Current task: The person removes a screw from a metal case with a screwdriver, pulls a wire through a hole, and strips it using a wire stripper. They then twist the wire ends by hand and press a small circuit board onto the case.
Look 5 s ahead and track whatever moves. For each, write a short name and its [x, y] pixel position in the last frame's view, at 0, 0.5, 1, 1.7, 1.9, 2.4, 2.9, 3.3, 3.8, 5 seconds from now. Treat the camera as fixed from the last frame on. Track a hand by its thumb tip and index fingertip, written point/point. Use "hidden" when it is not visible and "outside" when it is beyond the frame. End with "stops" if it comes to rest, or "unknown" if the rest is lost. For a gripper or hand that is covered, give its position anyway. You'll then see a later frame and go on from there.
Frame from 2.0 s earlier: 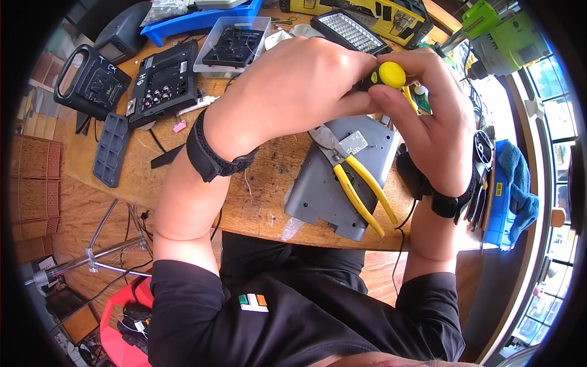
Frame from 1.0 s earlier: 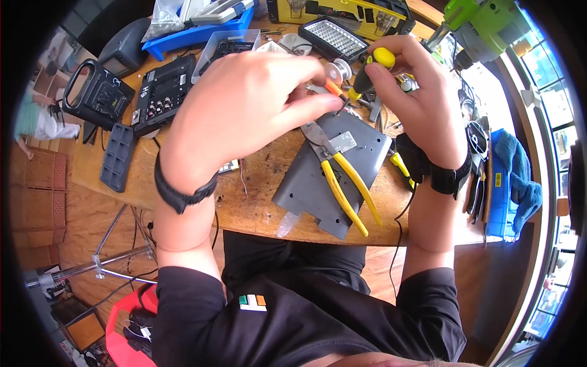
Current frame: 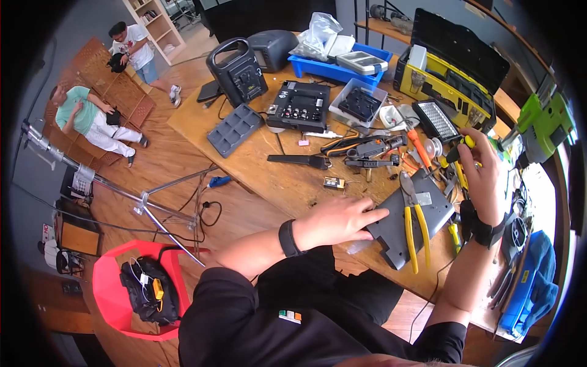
left hand: [368, 238]/[386, 210] [369, 237]/[387, 210] [366, 112]/[365, 107] [383, 128]/[390, 129] [379, 130]/[388, 129] [410, 116]/[411, 114] [425, 129]/[429, 126] [436, 138]/[440, 134] [438, 136]/[439, 137] [435, 134]/[433, 134]
right hand: [461, 148]/[464, 133] [456, 144]/[459, 127] [458, 146]/[462, 132] [464, 149]/[469, 137] [463, 147]/[465, 134] [453, 149]/[460, 135] [441, 150]/[448, 136] [444, 149]/[449, 143] [443, 150]/[449, 146] [441, 149]/[451, 134]

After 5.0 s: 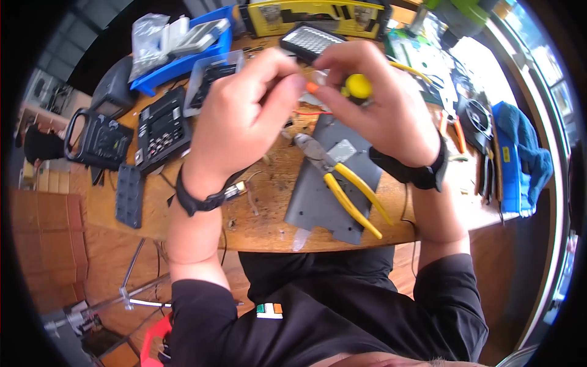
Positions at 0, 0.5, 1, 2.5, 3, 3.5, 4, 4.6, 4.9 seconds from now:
green and yellow screwdriver: [356, 88] [351, 93] [349, 94] [365, 80] [364, 84] [360, 91] stops
left hand: [296, 79]/[295, 79] [298, 82]/[292, 85] [298, 81]/[296, 84] [251, 61]/[259, 68] [263, 54]/[294, 64] [252, 49]/[282, 52] [283, 64]/[304, 64] [309, 83]/[310, 82] [311, 87]/[311, 86]
right hand: [318, 94]/[322, 62] [314, 102]/[326, 70] [317, 100]/[328, 78] [336, 74]/[344, 70] [331, 83]/[339, 73] [327, 94]/[331, 78] [323, 90]/[332, 69] [323, 95]/[328, 74] [323, 93]/[327, 75]

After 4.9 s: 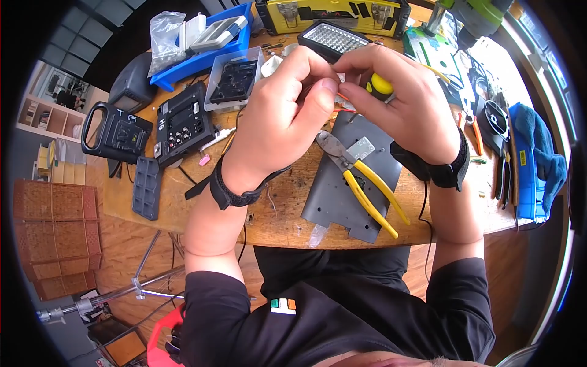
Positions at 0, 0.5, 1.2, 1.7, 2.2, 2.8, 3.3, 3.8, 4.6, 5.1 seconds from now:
green and yellow screwdriver: [379, 86] [379, 91] [382, 92] [382, 91] [380, 96] [380, 107] [373, 102] [378, 102] [385, 102] [383, 104]
left hand: [332, 83]/[331, 82] [330, 90]/[328, 88] [343, 96]/[330, 100] [344, 103]/[330, 113] [339, 105]/[327, 114] [325, 104]/[314, 117] [320, 112]/[309, 123] [338, 117]/[329, 118] [344, 112]/[330, 117] [334, 109]/[320, 111]
right hand: [343, 89]/[347, 71] [343, 94]/[345, 77] [348, 92]/[346, 79] [351, 90]/[350, 76] [344, 98]/[343, 85] [344, 117]/[342, 104] [341, 113]/[341, 100] [339, 104]/[348, 90] [353, 100]/[352, 93] [354, 100]/[350, 93]

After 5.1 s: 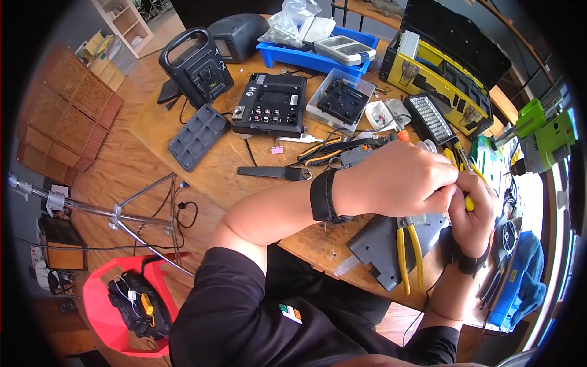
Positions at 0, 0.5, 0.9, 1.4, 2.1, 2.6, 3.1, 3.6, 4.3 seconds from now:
green and yellow screwdriver: [468, 202] [467, 204] [470, 193] [476, 180] [465, 182] [477, 183] [480, 197] [473, 202] [455, 219]
left hand: [447, 191]/[435, 185] [446, 191]/[434, 188] [435, 181]/[426, 176] [407, 215]/[397, 207] [351, 258]/[346, 253] [346, 261]/[335, 258] [344, 259]/[329, 257] [407, 204]/[392, 199] [391, 174]/[387, 177]
right hand: [451, 188]/[453, 184] [451, 191]/[453, 189] [454, 182]/[461, 175] [465, 170]/[474, 166] [458, 175]/[466, 168] [477, 174]/[481, 171] [485, 200]/[487, 190] [478, 215]/[483, 204] [460, 236]/[471, 217]

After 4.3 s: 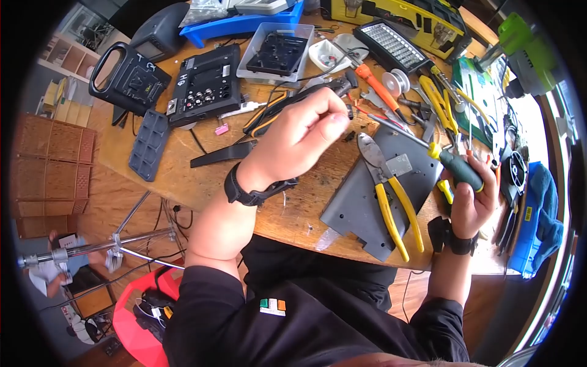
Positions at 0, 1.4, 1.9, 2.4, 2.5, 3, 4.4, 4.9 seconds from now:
green and yellow screwdriver: [449, 161] [434, 163] [420, 166] [417, 175] [413, 173] [414, 177] [419, 179] [413, 178]
left hand: [341, 120]/[339, 126] [350, 129]/[347, 145] [355, 136]/[353, 148] [365, 151]/[368, 153] [363, 150]/[368, 153] [359, 151]/[362, 157] [334, 124]/[328, 142] [350, 152]/[347, 162]
right hand: [460, 183]/[470, 155] [442, 189]/[450, 162] [425, 189]/[432, 160] [417, 199]/[422, 163] [413, 197]/[419, 161] [414, 196]/[419, 160] [409, 195]/[417, 159] [405, 197]/[410, 159]

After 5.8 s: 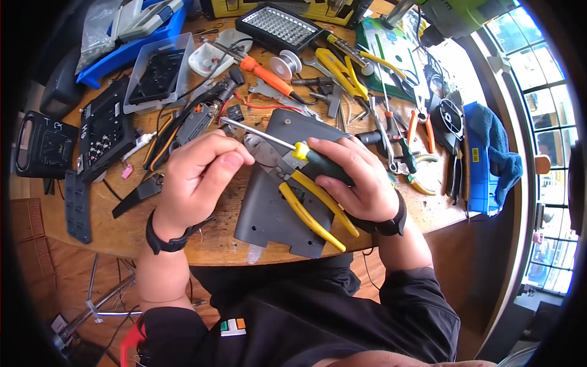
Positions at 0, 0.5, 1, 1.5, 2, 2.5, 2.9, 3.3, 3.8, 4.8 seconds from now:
green and yellow screwdriver: [315, 160] [368, 112] [356, 110] [357, 110] [355, 110] [350, 104] stops
left hand: [235, 154]/[241, 160] [196, 138]/[215, 144] [215, 139]/[230, 141] [223, 139]/[237, 134] [232, 145]/[247, 136] [231, 147]/[245, 142] [233, 142]/[244, 136] [226, 142]/[242, 137] stops
right hand: [316, 183]/[310, 140] [364, 131]/[368, 100] [357, 122]/[352, 101] [358, 123]/[352, 103] [354, 123]/[357, 100] [352, 125]/[358, 104] [350, 127]/[356, 104] [360, 128]/[364, 109] [391, 132]/[397, 129] [405, 128]/[404, 114]

